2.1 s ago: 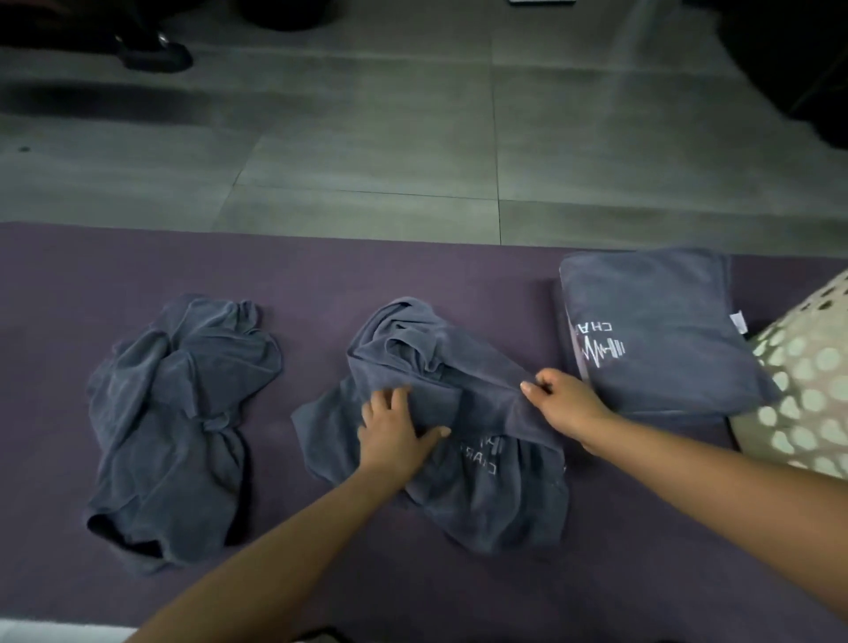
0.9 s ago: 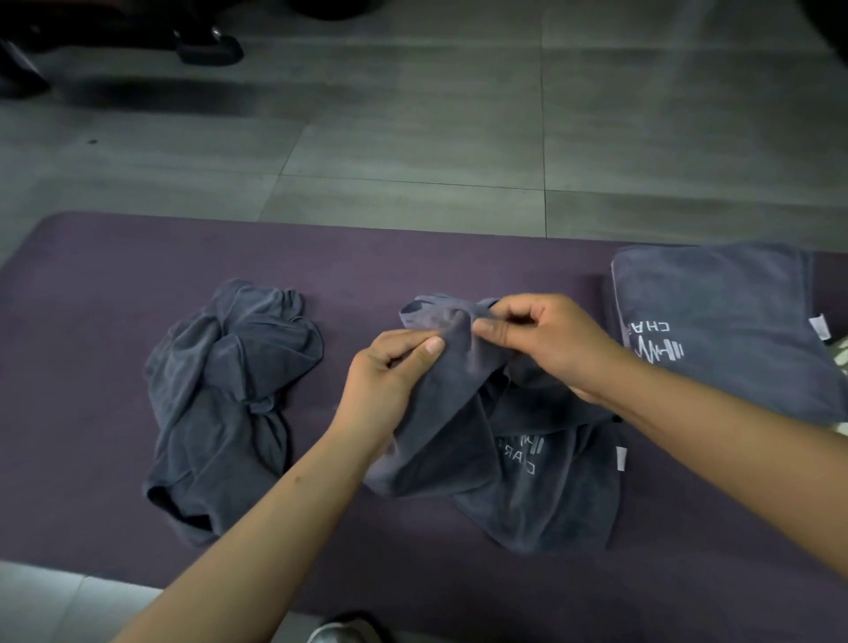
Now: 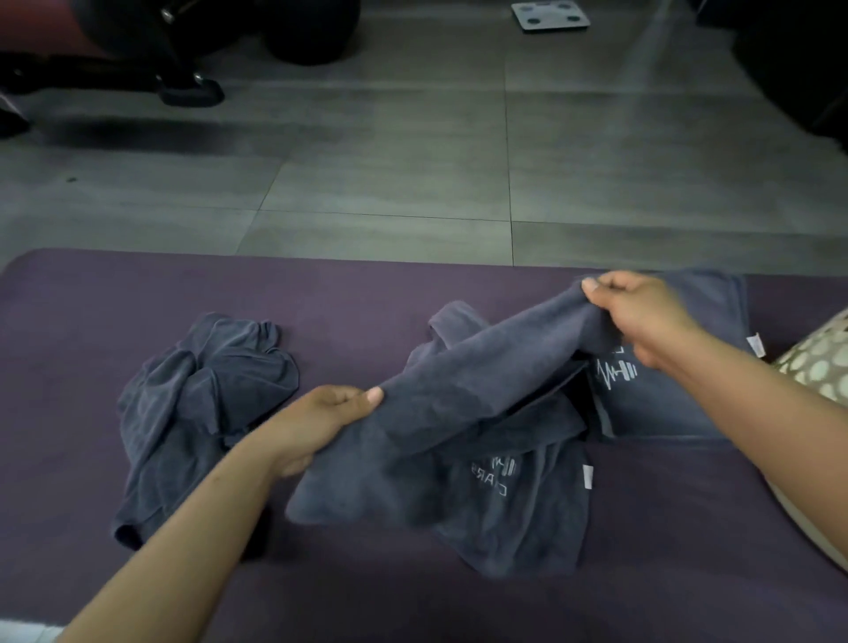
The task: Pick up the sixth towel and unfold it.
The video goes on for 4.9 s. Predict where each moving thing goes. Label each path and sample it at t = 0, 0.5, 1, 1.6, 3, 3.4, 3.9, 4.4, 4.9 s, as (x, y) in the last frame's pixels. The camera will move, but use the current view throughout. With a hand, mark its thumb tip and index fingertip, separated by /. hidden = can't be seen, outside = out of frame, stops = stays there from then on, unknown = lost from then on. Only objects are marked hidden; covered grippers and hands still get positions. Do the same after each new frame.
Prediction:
gray towel with white logo: (470, 411) (455, 427) (452, 441) (467, 424) (464, 438) (465, 435) (464, 437) (458, 446) (460, 444)
left hand: (390, 387)/(382, 425) (354, 350)/(342, 347) (348, 469)/(339, 481) (308, 389)/(327, 394) (351, 489)/(364, 444) (355, 495)/(343, 496) (337, 428)/(357, 450) (369, 557)/(367, 566) (363, 491)/(330, 512)
right hand: (578, 281)/(584, 298) (520, 332)/(520, 311) (512, 399)/(534, 380) (566, 351)/(564, 360) (570, 392)/(571, 404) (577, 379)/(580, 391) (582, 380)/(583, 391) (584, 369)/(582, 380) (588, 369)/(586, 379)

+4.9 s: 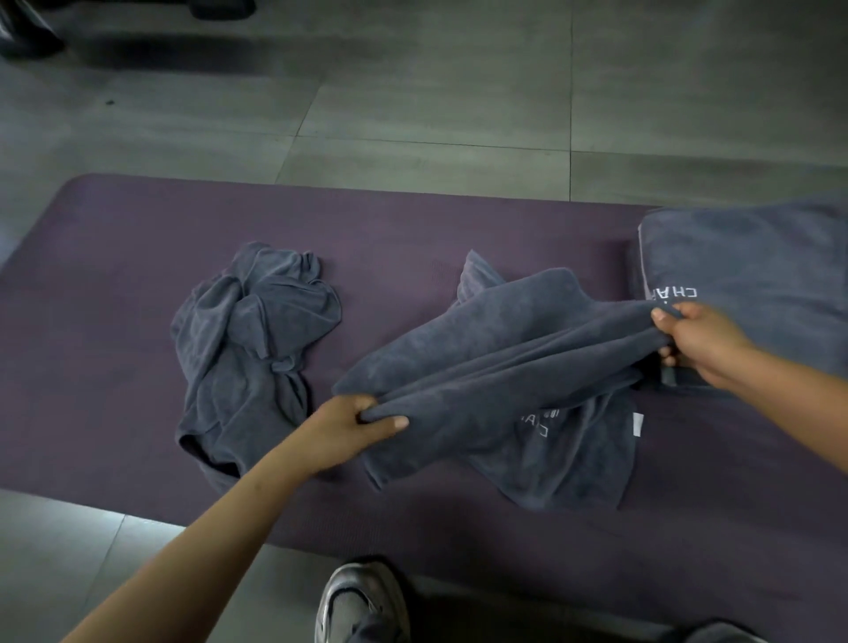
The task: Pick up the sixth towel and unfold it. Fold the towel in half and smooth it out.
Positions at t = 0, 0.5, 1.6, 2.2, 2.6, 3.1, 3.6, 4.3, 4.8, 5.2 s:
gray towel with white logo: (510, 382) (508, 377) (482, 413) (482, 418) (488, 424) (492, 428) (520, 407) (491, 415) (499, 396) (505, 403)
left hand: (411, 419)/(379, 437) (344, 380)/(340, 395) (352, 427)/(331, 434) (430, 363)/(407, 325) (460, 375)/(454, 410) (451, 313)/(454, 330) (474, 293)/(489, 311) (555, 238)/(542, 285) (510, 246)/(511, 270) (549, 253)/(548, 292)
right hand: (654, 312)/(653, 323) (647, 340)/(636, 347) (612, 418)/(628, 426) (536, 341)/(544, 293) (556, 380)/(591, 399) (506, 312)/(524, 312) (634, 267)/(624, 287) (552, 283)/(540, 286) (569, 255)/(552, 237) (572, 219)/(582, 235)

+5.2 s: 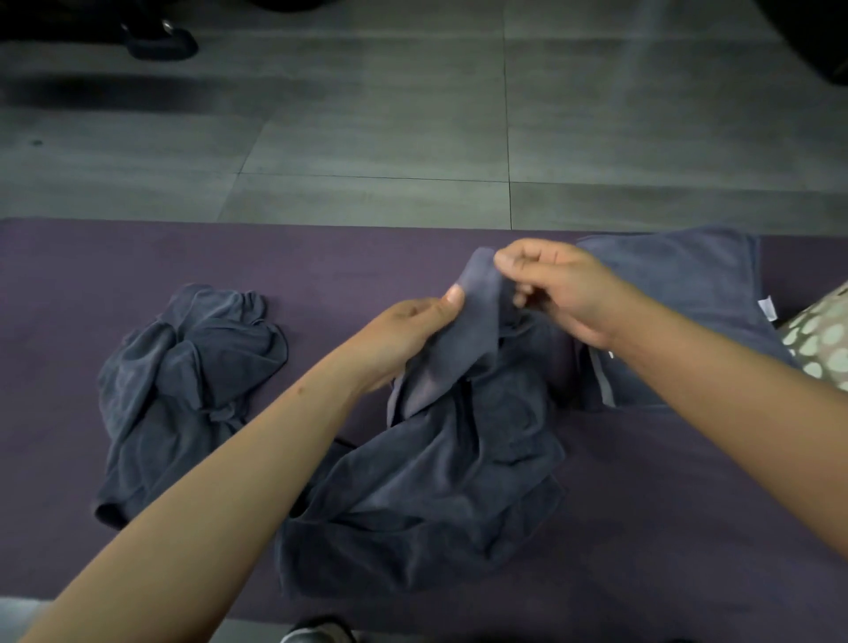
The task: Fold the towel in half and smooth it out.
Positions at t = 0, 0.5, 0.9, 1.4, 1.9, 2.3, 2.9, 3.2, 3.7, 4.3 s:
gray towel with white logo: (440, 444) (439, 400) (426, 400) (437, 375) (430, 320) (432, 289) (422, 408) (422, 419) stops
left hand: (471, 291)/(478, 327) (339, 318)/(357, 334) (314, 308)/(330, 318) (342, 250)/(295, 295) (312, 109)/(333, 137) (283, 22)/(300, 65) (329, 432)/(330, 441) (320, 512)/(277, 528) (304, 502)/(283, 496) (304, 522)/(301, 544)
right hand: (492, 257)/(502, 273) (614, 177)/(626, 195) (535, 256)/(538, 233) (520, 204)/(519, 227) (535, 109)/(529, 138) (536, 27)/(528, 68) (506, 409)/(540, 428) (514, 471)/(566, 476) (522, 489)/(545, 473) (523, 495)/(530, 473)

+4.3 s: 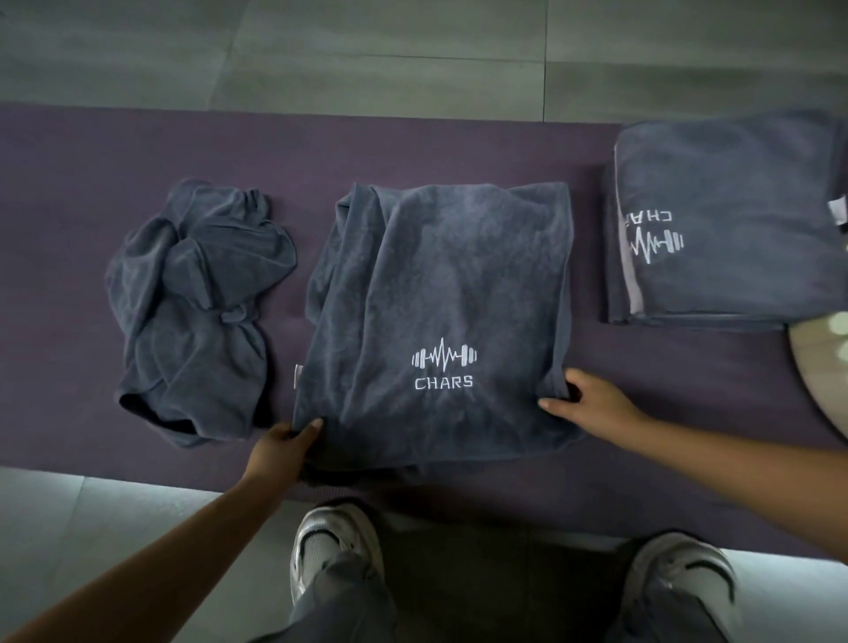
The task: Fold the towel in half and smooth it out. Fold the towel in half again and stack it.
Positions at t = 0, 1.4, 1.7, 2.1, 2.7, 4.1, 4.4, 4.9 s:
gray towel with white logo: (440, 329) (454, 345) (450, 353) (453, 356) (452, 357) (451, 330) (452, 316) (452, 325)
left hand: (321, 419)/(320, 438) (313, 452)/(312, 467) (300, 470)/(290, 482) (328, 437)/(302, 434) (386, 415)/(378, 365) (311, 176)/(327, 195) (297, 145)/(291, 131) (400, 249)/(387, 211)
right hand: (537, 401)/(545, 382) (593, 453)/(598, 474) (591, 479)/(605, 485) (575, 454)/(600, 421) (509, 411)/(522, 358) (578, 166)/(560, 156) (586, 137)/(567, 129) (466, 247)/(475, 208)

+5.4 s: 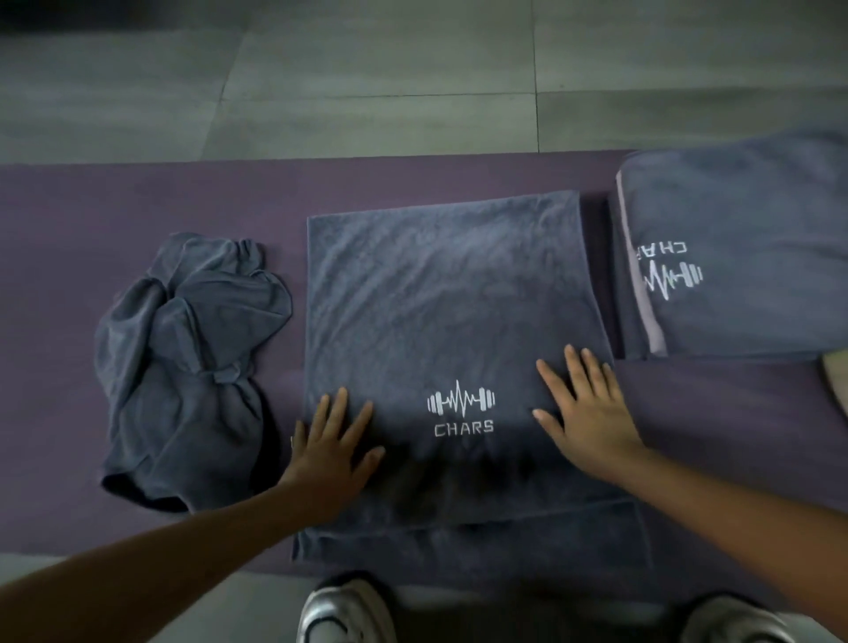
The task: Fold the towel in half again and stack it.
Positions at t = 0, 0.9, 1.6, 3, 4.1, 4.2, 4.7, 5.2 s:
gray towel with white logo: (458, 369) (455, 363) (455, 364) (455, 391) (441, 392) (441, 372) (447, 329) (445, 329)
left hand: (383, 453)/(365, 394) (385, 527)/(382, 515) (391, 528)/(381, 521) (298, 505)/(297, 536) (268, 406)/(285, 424) (264, 374)/(274, 374) (299, 259)/(316, 270) (426, 333)/(429, 295)
right hand: (537, 397)/(553, 371) (527, 512)/(536, 511) (526, 506)/(536, 505) (635, 513)/(649, 528) (601, 397)/(592, 390) (592, 366)/(590, 353) (571, 260)/(583, 261) (476, 306)/(474, 266)

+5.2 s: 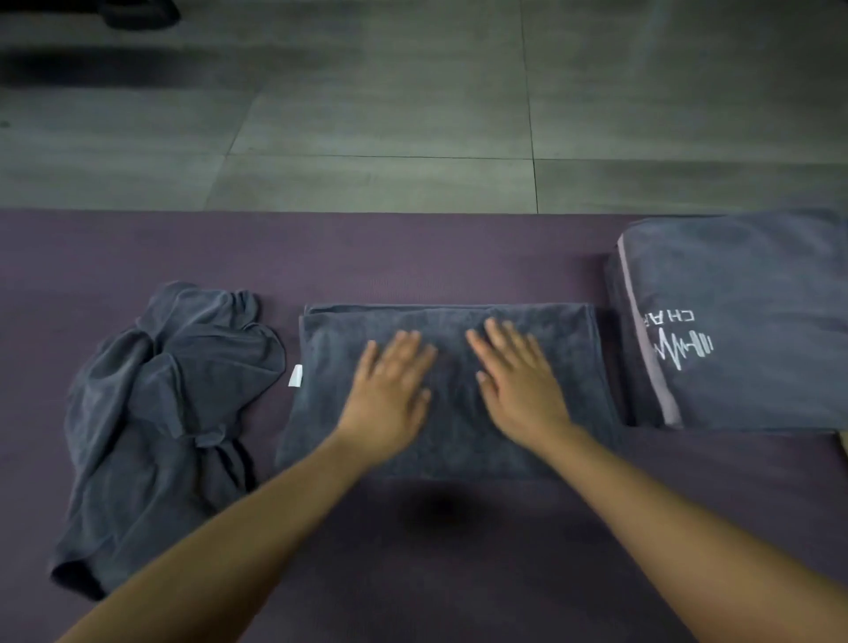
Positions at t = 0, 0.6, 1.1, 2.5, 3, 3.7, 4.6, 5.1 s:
gray towel with white logo: (448, 390) (453, 390) (462, 388) (528, 384) (526, 384) (569, 303) (774, 315) (750, 317)
left hand: (428, 395)/(431, 354) (360, 354)/(326, 327) (344, 378)/(300, 378) (523, 401)/(507, 351) (501, 392)/(481, 354) (537, 292)/(505, 237) (725, 322)/(670, 263) (752, 356)/(736, 283)
right hand: (481, 368)/(478, 325) (515, 345)/(533, 309) (421, 391)/(429, 361) (604, 423)/(614, 396) (575, 428)/(611, 410) (633, 336)/(654, 338) outside (784, 312)/(810, 261)

